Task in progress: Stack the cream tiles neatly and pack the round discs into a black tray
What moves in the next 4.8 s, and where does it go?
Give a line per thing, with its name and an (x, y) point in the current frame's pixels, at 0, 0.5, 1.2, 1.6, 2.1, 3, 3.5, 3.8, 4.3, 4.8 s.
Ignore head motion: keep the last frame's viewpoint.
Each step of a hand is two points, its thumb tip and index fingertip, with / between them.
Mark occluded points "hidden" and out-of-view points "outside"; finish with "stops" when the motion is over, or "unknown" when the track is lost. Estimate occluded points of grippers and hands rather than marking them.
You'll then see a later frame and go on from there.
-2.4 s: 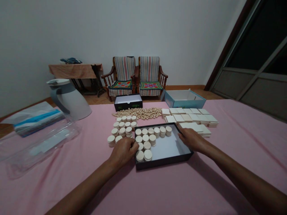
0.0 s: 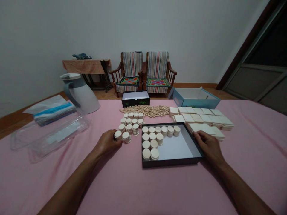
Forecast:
stack of cream discs: (118, 137) (117, 134) (164, 138) (168, 138) (169, 147) (162, 145) stops
left hand: (121, 140)/(118, 139) (121, 139)/(118, 138) (164, 145)/(163, 142) (171, 145)/(167, 140) (145, 136)/(144, 136) (142, 144)/(141, 147) stops
right hand: (194, 134)/(193, 139) (194, 134)/(193, 139) (175, 136)/(175, 136) (166, 137)/(168, 142) (168, 151)/(172, 149) (165, 149)/(166, 145) (168, 152)/(167, 150) (175, 153)/(170, 157) (170, 151)/(169, 153) (164, 150)/(165, 145)

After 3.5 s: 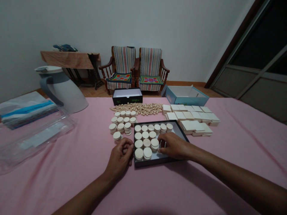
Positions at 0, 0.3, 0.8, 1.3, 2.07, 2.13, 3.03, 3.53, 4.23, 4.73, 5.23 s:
stack of cream discs: (133, 114) (133, 114) (133, 114) (133, 114) (133, 114) (133, 114) (132, 115) (133, 115) (170, 139) (168, 145) (169, 150)
left hand: (135, 145)/(133, 147) (135, 145)/(133, 148) (135, 145)/(133, 148) (135, 145)/(133, 148) (130, 143)/(130, 146) (127, 142)/(128, 144) (121, 141)/(122, 142) (122, 141)/(123, 143) (125, 140)/(126, 141) (131, 143)/(131, 147) (134, 145)/(132, 152)
right hand: (161, 151)/(160, 148) (168, 152)/(163, 156) (163, 150)/(162, 151) (157, 149)/(158, 144) (160, 139)/(162, 138) (159, 133)/(162, 134) (135, 120)/(132, 117) (134, 121)/(133, 118) (176, 146)/(169, 142) (174, 152)/(165, 146) (178, 153)/(167, 148)

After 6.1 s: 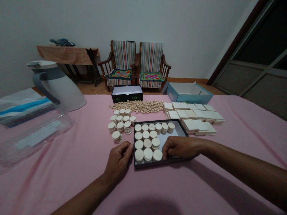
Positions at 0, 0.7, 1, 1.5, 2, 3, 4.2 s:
stack of cream discs: (133, 120) (133, 120) (133, 120) (132, 120) (132, 120) (163, 130) (164, 137)
left hand: (134, 146)/(131, 157) (113, 140)/(113, 139) (112, 139)/(111, 138) (112, 139)/(113, 138) (113, 138)/(114, 138) (117, 140)/(118, 139) (142, 166)/(136, 154)
right hand: (172, 156)/(166, 164) (163, 128)/(157, 130) (140, 118)/(138, 117) (130, 132)/(133, 125) (133, 131)/(133, 126) (168, 138)/(167, 135) (169, 139)/(165, 137)

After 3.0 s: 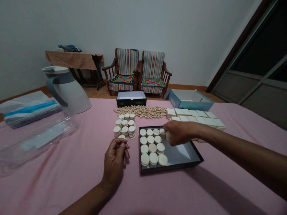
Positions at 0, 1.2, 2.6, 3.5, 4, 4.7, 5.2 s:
stack of cream discs: (168, 135) (168, 142) (163, 140) stops
stack of cream discs: (132, 116) (132, 116) (132, 116) (132, 117) (132, 117) (176, 137) (174, 146)
left hand: (125, 143)/(125, 143) (149, 170)/(143, 158) (145, 168)/(139, 151) (106, 137)/(108, 134) (109, 138)/(111, 135) (117, 140)/(118, 137) (119, 141)/(120, 137)
right hand: (174, 143)/(172, 140) (173, 145)/(169, 142) (175, 143)/(175, 146) (134, 122)/(131, 117) (133, 122)/(133, 120) (181, 143)/(175, 138) (176, 151)/(170, 142)

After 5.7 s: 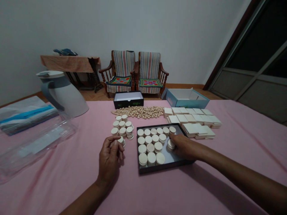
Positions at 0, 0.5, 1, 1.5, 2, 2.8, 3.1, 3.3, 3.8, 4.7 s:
stack of cream discs: (124, 118) (124, 118) (124, 118) (124, 118) (124, 118) (124, 119) (124, 119) (126, 118) (171, 131) (176, 150)
left hand: (118, 141)/(120, 139) (119, 141)/(121, 139) (119, 141)/(120, 139) (114, 142)/(117, 143) (119, 142)/(122, 157) (118, 142)/(124, 157) (119, 142)/(123, 156) (118, 142)/(124, 156) (121, 142)/(125, 154) (122, 142)/(125, 155)
right hand: (177, 151)/(170, 140) (170, 150)/(164, 142) (174, 149)/(170, 149) (173, 145)/(173, 145) (146, 117)/(141, 115) (129, 122)/(122, 122) (129, 122)/(124, 122) (130, 121)/(128, 119) (177, 135)/(171, 133) (182, 156)/(174, 149)

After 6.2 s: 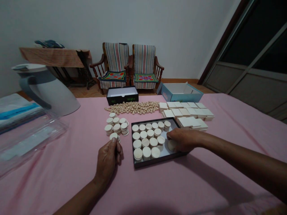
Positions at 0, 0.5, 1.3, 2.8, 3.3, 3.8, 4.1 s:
right hand: (179, 152)/(171, 141) (175, 145)/(170, 149) (169, 147)/(163, 148) unknown

